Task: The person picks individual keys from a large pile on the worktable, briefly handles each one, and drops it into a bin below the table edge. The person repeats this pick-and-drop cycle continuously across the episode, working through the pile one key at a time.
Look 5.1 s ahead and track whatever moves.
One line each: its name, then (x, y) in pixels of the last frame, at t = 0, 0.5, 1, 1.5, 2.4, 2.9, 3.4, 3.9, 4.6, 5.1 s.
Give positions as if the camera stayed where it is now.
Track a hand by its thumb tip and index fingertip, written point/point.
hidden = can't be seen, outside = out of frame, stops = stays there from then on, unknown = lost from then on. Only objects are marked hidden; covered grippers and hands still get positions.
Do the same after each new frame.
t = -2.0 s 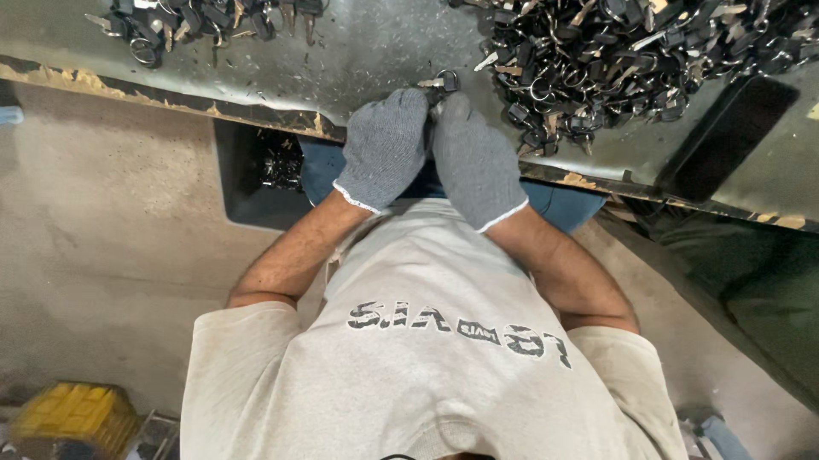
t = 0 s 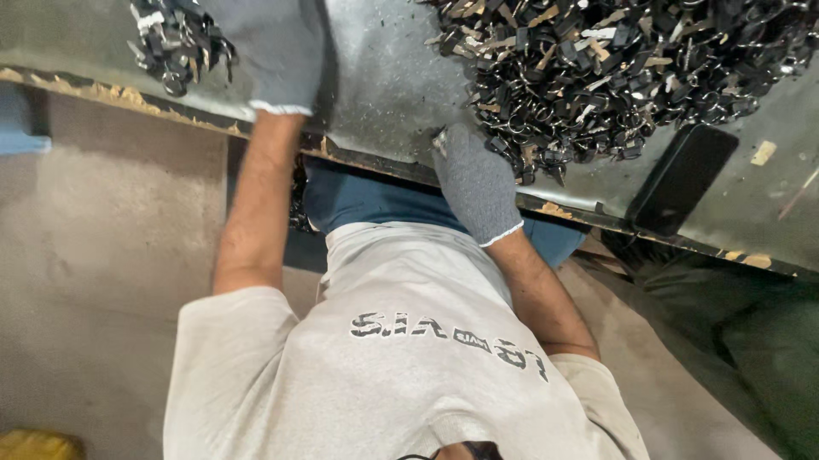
black-headed keys on a ring: hidden (440, 73) (437, 117) (446, 108) (444, 111) (447, 111) (445, 106) (441, 113) (433, 117) hidden
small metal hand tool: (440, 141) (430, 156) (444, 131) (444, 129) (454, 128) hidden hidden hidden hidden (425, 158)
right hand: (437, 152)/(452, 139) (434, 167)/(447, 150) (438, 149)/(452, 130) (441, 146)/(459, 118) (444, 142)/(455, 126) (449, 135)/(462, 117) (442, 145)/(453, 132) (440, 148)/(457, 130) (440, 148)/(456, 119) (427, 173)/(442, 157)

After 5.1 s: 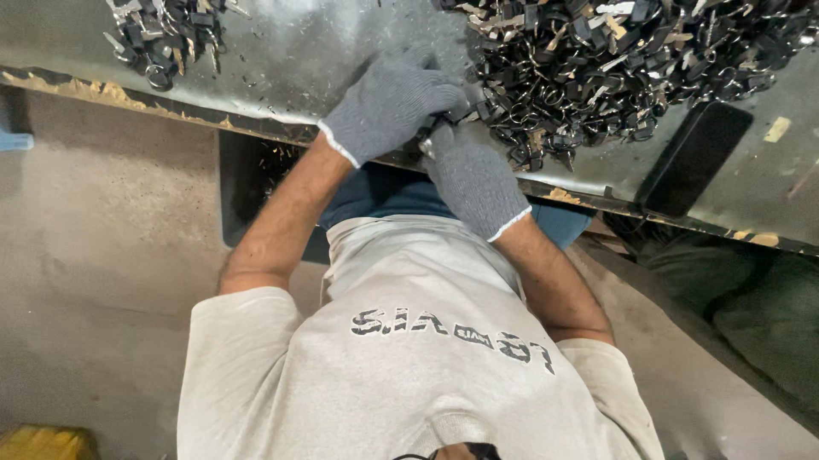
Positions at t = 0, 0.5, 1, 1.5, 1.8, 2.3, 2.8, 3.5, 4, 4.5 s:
black-headed keys on a ring: hidden (440, 110) (441, 108) (432, 97) (431, 102) (430, 92) (431, 117) hidden hidden hidden
black-headed keys on a ring: hidden hidden hidden hidden hidden hidden hidden hidden (463, 104) (432, 95)
small metal hand tool: (426, 146) (449, 133) (452, 126) hidden hidden hidden hidden hidden (451, 120) hidden
left hand: (437, 112)/(458, 95) (422, 109)/(435, 82) (429, 111)/(421, 91) (415, 122)/(416, 107) (416, 124)/(418, 106) (409, 125)/(422, 94) (418, 132)/(407, 128) (435, 78)/(446, 72) (453, 117)/(452, 95) (414, 116)/(418, 101)
right hand: (429, 162)/(444, 144) (442, 157)/(456, 136) (443, 152)/(459, 134) (443, 130)/(453, 110) (441, 127)/(453, 118) (429, 128)/(441, 113) (440, 139)/(453, 133) (438, 141)/(453, 124) (439, 151)/(457, 142) (443, 128)/(456, 103)

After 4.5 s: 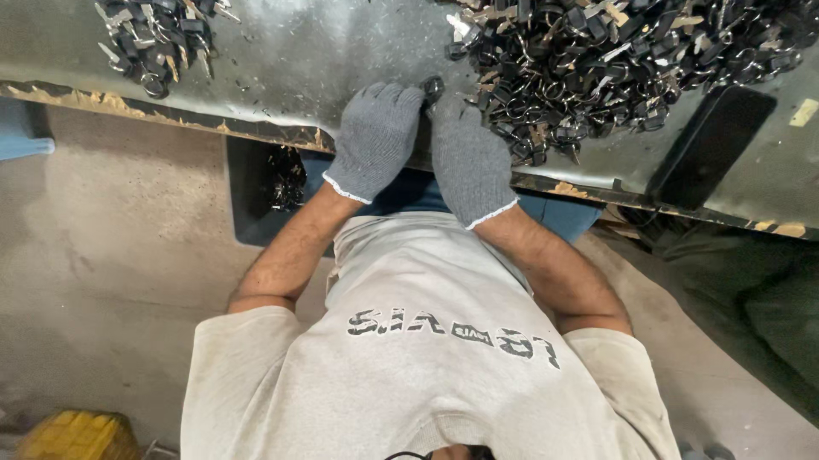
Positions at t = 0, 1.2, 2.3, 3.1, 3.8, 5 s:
black-headed keys on a ring: hidden hidden hidden (458, 84) (431, 92) (427, 111)
small metal hand tool: hidden (434, 116) (428, 122) (443, 133) hidden hidden
left hand: (414, 112)/(418, 97) (414, 118)/(424, 89) (417, 142)/(414, 133) (439, 93)/(437, 59) (414, 118)/(422, 99) (418, 128)/(414, 117)
right hand: (445, 123)/(457, 97) (434, 126)/(451, 82) (433, 140)/(446, 119) (445, 152)/(467, 123) (442, 120)/(457, 101) (443, 135)/(454, 126)

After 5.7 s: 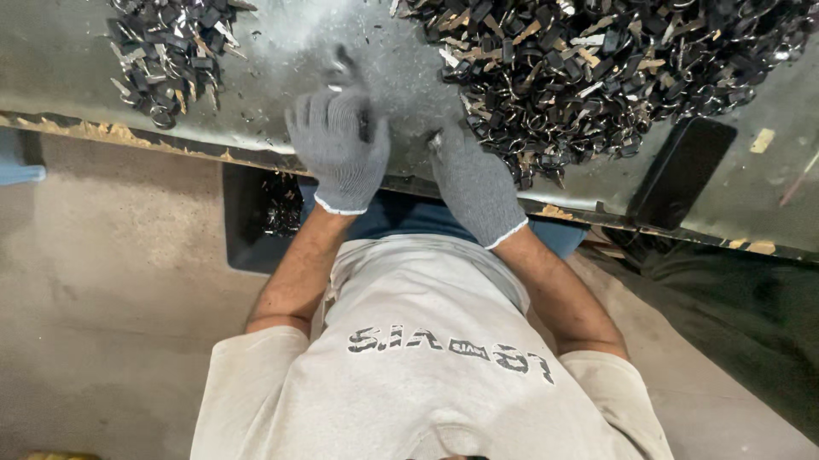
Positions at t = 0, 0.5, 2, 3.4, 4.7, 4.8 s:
black-headed keys on a ring: hidden (439, 89) (434, 107) (426, 120) (408, 114) (409, 114)
left hand: (385, 109)/(381, 101) (416, 129)/(428, 97) (410, 148)/(418, 116) (423, 144)/(403, 116) (407, 140)/(409, 129) (406, 141)/(409, 126)
right hand: (434, 157)/(450, 118) (436, 167)/(452, 146) (426, 156)/(440, 120) (432, 165)/(450, 145) (438, 150)/(446, 133) (433, 147)/(443, 130)

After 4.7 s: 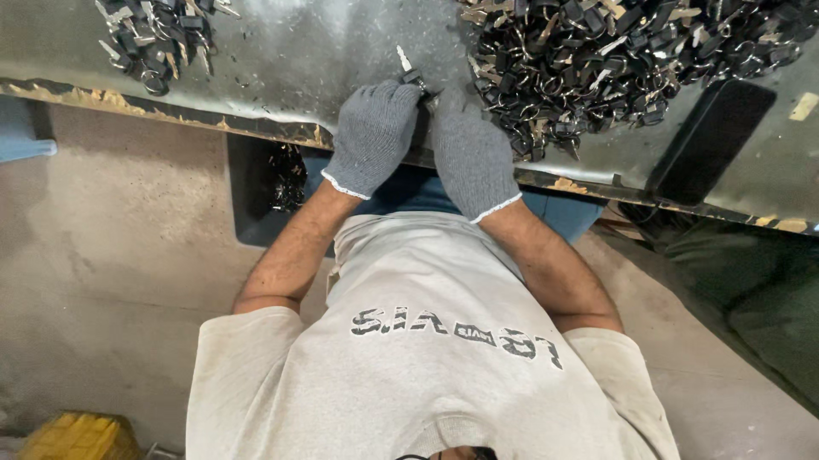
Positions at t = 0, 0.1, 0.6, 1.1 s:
black-headed keys on a ring: (415, 80) (415, 80) (433, 92) (432, 87)
left hand: (413, 109)/(415, 96) (412, 109)/(415, 94) (417, 112)/(418, 99) (413, 117)/(421, 73)

